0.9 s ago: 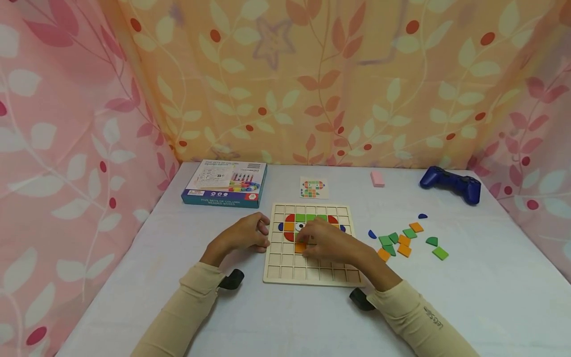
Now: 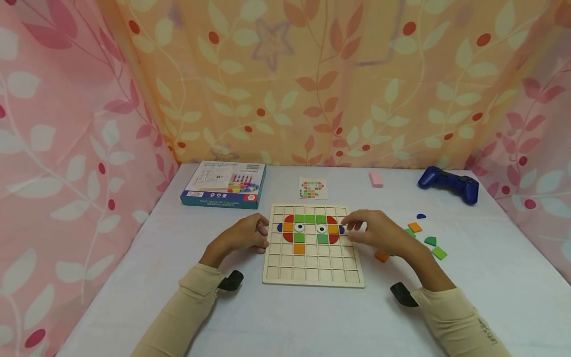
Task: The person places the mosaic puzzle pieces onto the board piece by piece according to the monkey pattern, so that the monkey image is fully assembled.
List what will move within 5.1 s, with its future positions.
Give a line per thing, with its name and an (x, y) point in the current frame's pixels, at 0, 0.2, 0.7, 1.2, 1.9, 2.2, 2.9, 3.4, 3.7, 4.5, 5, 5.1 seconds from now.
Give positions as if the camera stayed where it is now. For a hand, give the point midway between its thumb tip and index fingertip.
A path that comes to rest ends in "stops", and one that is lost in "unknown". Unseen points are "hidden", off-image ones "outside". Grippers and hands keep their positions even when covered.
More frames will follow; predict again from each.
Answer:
orange square tile: (415, 227) (415, 227) (415, 227) (415, 227) (418, 230) (418, 228) (391, 223) (365, 229) (348, 235) (324, 246) (315, 249) (314, 249)
right hand: (344, 233) (358, 227) (387, 224) (412, 229) (420, 232) (419, 231) (389, 225) (363, 231) (346, 237) (321, 249) (311, 252) (311, 252)

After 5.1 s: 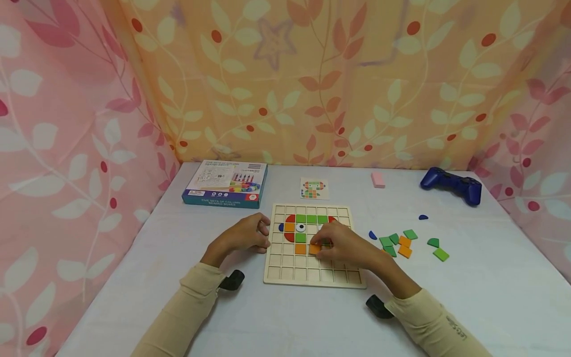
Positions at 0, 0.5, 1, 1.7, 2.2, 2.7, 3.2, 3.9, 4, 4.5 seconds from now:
orange square tile: (405, 241) (405, 241) (405, 241) (405, 241) (405, 241) (405, 241) (404, 241) (402, 235) (401, 233) (387, 229)
right hand: (312, 252) (311, 252) (314, 248) (356, 228) (385, 229) (398, 235) (401, 242) (400, 238) (399, 237) (384, 231)

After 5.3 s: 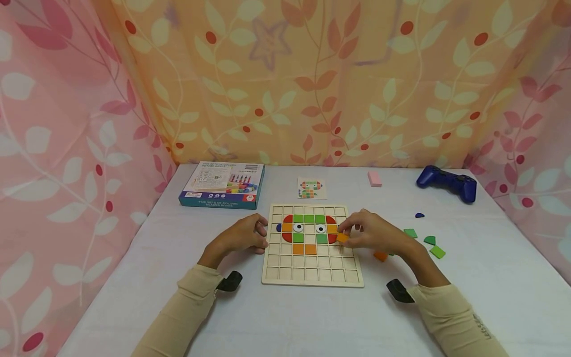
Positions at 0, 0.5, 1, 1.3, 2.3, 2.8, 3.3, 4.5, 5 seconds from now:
orange square tile: (343, 238) (320, 251) (313, 260) stops
orange square tile: (402, 250) (402, 250) (402, 250) (402, 250) (402, 250) hidden hidden (397, 248) (364, 250)
right hand: (339, 239) (318, 253) (308, 264) (307, 264) (323, 251) (361, 247) (390, 249) (392, 250) (362, 253)

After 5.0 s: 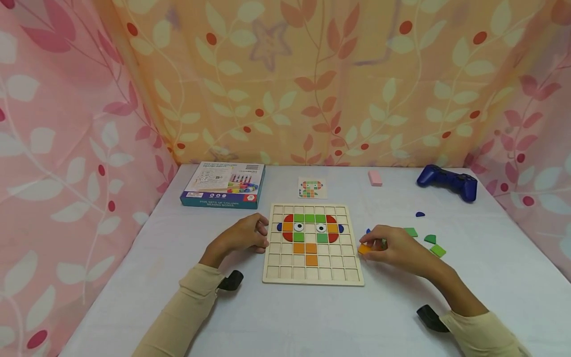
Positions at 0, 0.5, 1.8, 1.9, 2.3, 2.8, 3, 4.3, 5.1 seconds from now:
orange square tile: (364, 249) (341, 255) (312, 271) stops
right hand: (362, 251) (337, 259) (308, 275) (308, 275) (314, 270) (350, 252) (361, 246) (412, 234) (406, 236)

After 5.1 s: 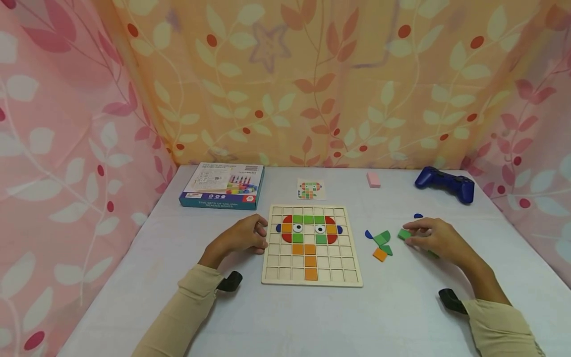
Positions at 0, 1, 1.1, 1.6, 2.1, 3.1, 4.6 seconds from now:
green square tile: (404, 234) (360, 244) (355, 246) (332, 253) (311, 257) (298, 261) (297, 261)
right hand: (404, 237) (360, 247) (355, 250) (331, 257) (308, 260) (294, 264) (369, 234)

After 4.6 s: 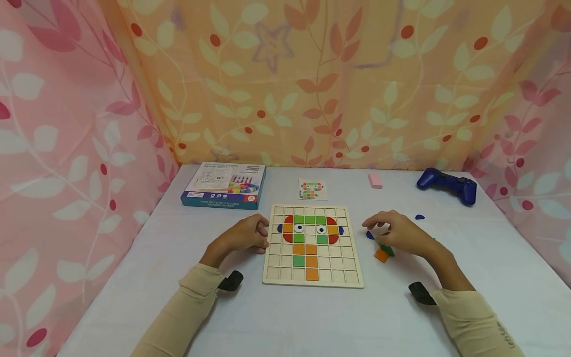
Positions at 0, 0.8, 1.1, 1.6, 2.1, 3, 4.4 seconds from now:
green square tile: hidden (380, 240) (380, 238) (366, 236) (337, 251) (302, 268) (299, 274)
right hand: (370, 235) (379, 241) (377, 240) (366, 239) (335, 255) (298, 273) (339, 246)

